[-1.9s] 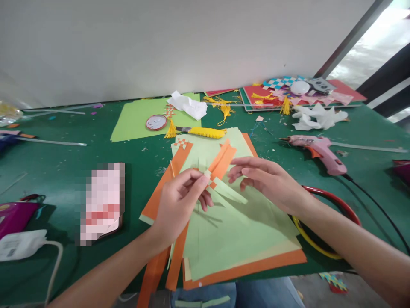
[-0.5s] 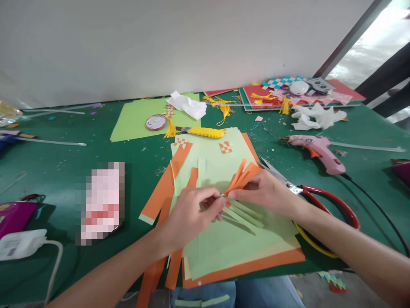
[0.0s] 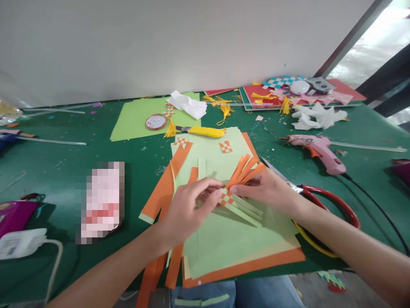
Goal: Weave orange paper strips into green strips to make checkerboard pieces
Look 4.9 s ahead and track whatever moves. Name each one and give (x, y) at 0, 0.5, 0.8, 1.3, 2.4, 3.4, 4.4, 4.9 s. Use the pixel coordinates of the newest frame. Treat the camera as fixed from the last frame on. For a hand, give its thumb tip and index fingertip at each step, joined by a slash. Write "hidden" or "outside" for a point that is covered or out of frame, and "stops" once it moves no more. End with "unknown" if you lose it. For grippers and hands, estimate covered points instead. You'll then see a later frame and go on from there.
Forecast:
orange and green woven paper strips: (237, 193) (237, 192) (237, 190) (238, 189) (231, 191) (235, 186) (228, 182) (223, 179)
left hand: (224, 194)/(225, 194) (228, 207)/(231, 185) (224, 205)/(230, 188) (226, 207)/(229, 184) (228, 198)/(219, 213) (222, 193)/(216, 206) (222, 204)/(224, 203) (224, 201)/(222, 195)
right hand: (228, 192)/(231, 195) (232, 186)/(244, 197) (232, 184)/(238, 191) (232, 182)/(233, 188) (228, 193)/(238, 200) (222, 192)/(233, 193) (240, 178)/(240, 176) (235, 198)/(230, 194)

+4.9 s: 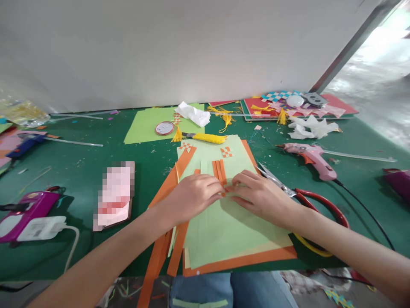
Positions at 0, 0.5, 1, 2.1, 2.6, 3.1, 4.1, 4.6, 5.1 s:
right hand: (233, 197)/(229, 194) (231, 197)/(225, 183) (231, 196)/(225, 183) (235, 192)/(228, 191) (242, 197)/(241, 191) (250, 194)/(247, 197) (247, 192)/(230, 194) (235, 193)/(224, 189) (234, 191)/(220, 184)

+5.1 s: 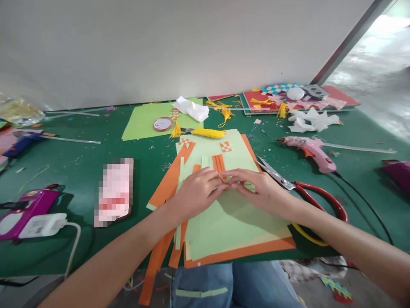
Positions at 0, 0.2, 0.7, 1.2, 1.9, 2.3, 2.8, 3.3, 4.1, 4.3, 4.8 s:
orange and green woven paper strips: (222, 171) (227, 180) (227, 179) (227, 179) (225, 178) (225, 178) (225, 178) (225, 178) (225, 178) (227, 180) (230, 177)
pink hot glue gun: (309, 148) (309, 148) (309, 146) (274, 154) (254, 164) (254, 164) (255, 163) (255, 162) (258, 160) (282, 148) (315, 147)
right hand: (234, 185)/(219, 179) (253, 170)/(243, 167) (304, 153)/(320, 160) (281, 169)/(290, 161) (268, 176)/(270, 166) (269, 175)/(268, 166) (269, 176)/(269, 166) (267, 177)/(270, 163) (271, 174)/(274, 160) (286, 166)/(297, 151) (314, 167)/(329, 155)

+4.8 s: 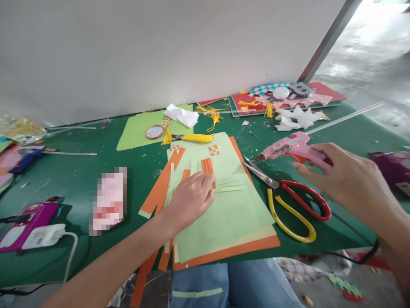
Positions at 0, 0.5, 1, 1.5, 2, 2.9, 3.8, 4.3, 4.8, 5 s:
pink hot glue gun: (293, 147) (298, 148) (296, 149) (292, 149) (287, 150) (286, 152) (237, 166) stops
left hand: (211, 188)/(213, 189) (216, 188)/(216, 188) (217, 192)/(214, 187) (201, 197)/(213, 192) (208, 187)/(215, 186) (209, 187)/(218, 180) (204, 187)/(209, 184) stops
right hand: (294, 167)/(309, 154) (298, 168)/(313, 156) (297, 169)/(310, 157) (293, 169)/(307, 158) (289, 168)/(303, 157) (288, 171)/(301, 160) (248, 179)/(250, 170) stops

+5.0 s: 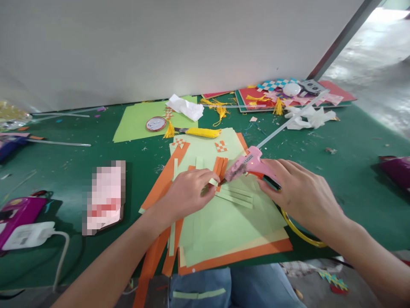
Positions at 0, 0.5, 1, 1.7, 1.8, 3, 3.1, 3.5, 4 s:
pink hot glue gun: (250, 163) (251, 162) (253, 162) (279, 155) (282, 155) (296, 155) stops
left hand: (213, 186)/(217, 184) (213, 186)/(218, 183) (213, 187)/(221, 179) (216, 184)/(220, 181) (216, 185)/(220, 181) (213, 193)/(208, 175) (212, 196)/(209, 178) (214, 194)/(214, 179) (216, 194)/(216, 179)
right hand: (264, 178)/(261, 166) (263, 178)/(262, 167) (263, 179)/(265, 167) (280, 176)/(292, 160) (282, 176)/(294, 160) (294, 166)/(303, 163) (293, 166)/(303, 161) (256, 191)/(261, 174) (236, 200)/(233, 193)

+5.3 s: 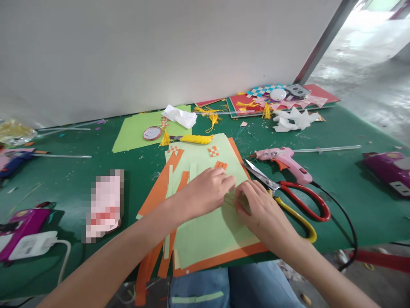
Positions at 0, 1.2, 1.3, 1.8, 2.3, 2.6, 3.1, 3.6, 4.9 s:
orange and green woven paper strips: (225, 181) (217, 183) (216, 184) (211, 192) (216, 197) (218, 197) (218, 197) (219, 196) (220, 200)
left hand: (217, 189)/(227, 194) (216, 203)/(218, 205) (214, 205)/(218, 206) (197, 200)/(204, 194) (204, 190)/(212, 185) (213, 197)/(216, 193) (212, 202)/(215, 193) (212, 200)/(216, 193) (214, 192)/(214, 193)
right hand: (243, 200)/(240, 203) (238, 201)/(235, 201) (240, 199)/(236, 198) (231, 196)/(221, 183) (233, 202)/(227, 189) (232, 200)/(225, 192) (229, 200)/(221, 196) (229, 200)/(220, 192) (277, 169)/(290, 170)

